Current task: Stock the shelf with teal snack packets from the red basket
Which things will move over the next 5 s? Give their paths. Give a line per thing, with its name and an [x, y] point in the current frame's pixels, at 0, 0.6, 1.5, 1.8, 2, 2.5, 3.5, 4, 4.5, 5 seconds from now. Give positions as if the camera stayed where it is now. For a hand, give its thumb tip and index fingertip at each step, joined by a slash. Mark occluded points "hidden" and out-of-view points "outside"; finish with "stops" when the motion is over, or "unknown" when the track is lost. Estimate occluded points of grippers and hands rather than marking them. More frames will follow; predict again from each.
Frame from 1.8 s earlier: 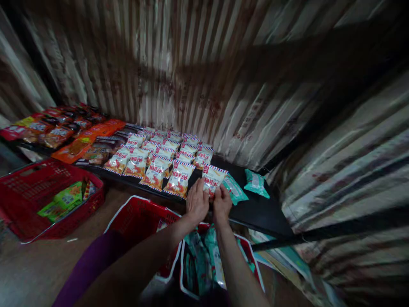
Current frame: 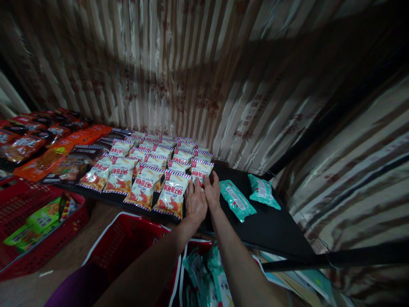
left hand: [201, 191]/[197, 179] [200, 190]/[197, 179] [200, 191]/[197, 179] [200, 192]/[197, 180] [199, 192]/[196, 180] [200, 192]/[197, 180] [200, 186]/[195, 176] [200, 185]/[194, 174] [208, 204]/[208, 187] [171, 214]/[172, 195]
right hand: [207, 176]/[213, 172] [206, 169]/[213, 166] [203, 169]/[205, 168] [203, 169]/[208, 167] [203, 170]/[207, 167] [203, 170]/[207, 167] [210, 182]/[209, 177] [208, 182]/[206, 177] [216, 194]/[214, 187] [181, 196]/[185, 186]

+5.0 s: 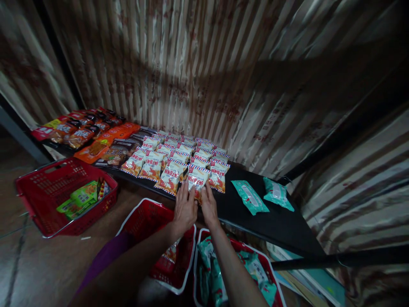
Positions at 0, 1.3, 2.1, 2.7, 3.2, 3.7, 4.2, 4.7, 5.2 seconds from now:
left hand: [193, 202]/[195, 187] [177, 193]/[176, 178] [170, 179]/[169, 167] [171, 182]/[169, 169] [177, 186]/[175, 172] [177, 184]/[178, 171] [178, 183]/[177, 169] [176, 185]/[177, 171] [176, 187]/[177, 172]
right hand: [204, 188]/[205, 181] [198, 186]/[209, 181] [176, 174]/[180, 170] [175, 178]/[183, 170] [186, 189]/[195, 178] [186, 187]/[194, 176] [186, 187]/[194, 175] [184, 189]/[191, 177] [182, 191]/[190, 178]

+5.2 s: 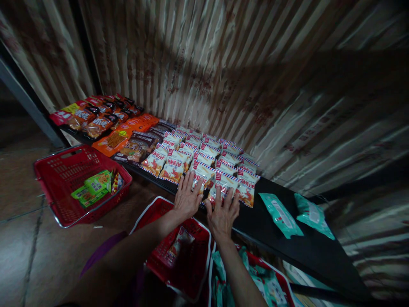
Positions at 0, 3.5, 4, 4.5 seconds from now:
white and orange shrimp snack packet: [180, 245] hidden [182, 244] [189, 252]

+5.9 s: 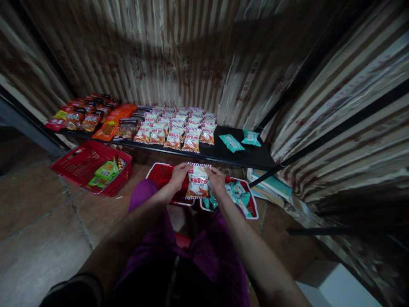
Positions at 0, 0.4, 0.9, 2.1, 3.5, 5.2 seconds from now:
white and orange shrimp snack packet: [198, 181] [200, 183] [204, 180] [206, 173] [198, 169] [207, 165]
left hand: [192, 165]/[190, 170] [194, 161]/[192, 168] [202, 176]/[201, 176] [195, 181]/[193, 182] [194, 154]/[194, 156] [196, 153]/[194, 155]
right hand: [205, 166]/[204, 169] [209, 165]/[208, 170] [213, 164]/[212, 168] [213, 166]/[213, 168] [209, 178]/[208, 174] unknown

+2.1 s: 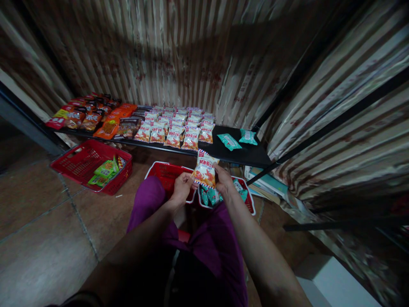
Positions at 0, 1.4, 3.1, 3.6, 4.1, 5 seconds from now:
white and orange shrimp snack packet: [206, 170] [198, 165] [206, 162] [203, 164] [202, 168] [203, 175]
left hand: [195, 176]/[193, 178] [193, 151]/[194, 153] [196, 150]/[194, 152] [197, 148]/[196, 153] [191, 151]/[194, 154] [196, 156]/[196, 159]
right hand: [212, 163]/[212, 164] [208, 174]/[207, 171] unknown

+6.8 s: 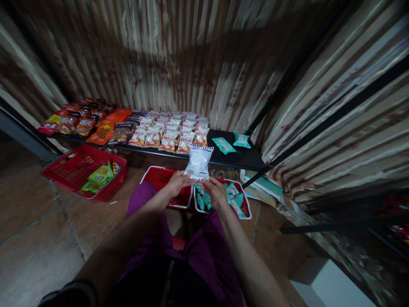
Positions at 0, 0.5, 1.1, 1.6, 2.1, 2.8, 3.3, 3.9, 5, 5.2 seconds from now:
white and orange shrimp snack packet: [199, 163] [200, 166] [198, 165] [202, 171] [199, 173] [198, 173] [203, 176] [209, 171] [208, 142] [208, 142]
left hand: [193, 174]/[193, 175] [196, 177]/[195, 175] [197, 183]/[197, 172] [192, 177]/[192, 168] [196, 167]/[194, 167] [196, 168]/[193, 165] [201, 171]/[199, 171] [208, 172]/[203, 167] [206, 148]/[202, 139] [204, 151]/[201, 141]
right hand: [202, 178]/[203, 177] [200, 176]/[202, 162] [202, 173]/[203, 166] [206, 175]/[207, 170] [204, 179]/[204, 172] [204, 172]/[204, 168] [212, 169]/[211, 169] [217, 164]/[216, 166] [213, 142]/[213, 143] [212, 141]/[212, 142]

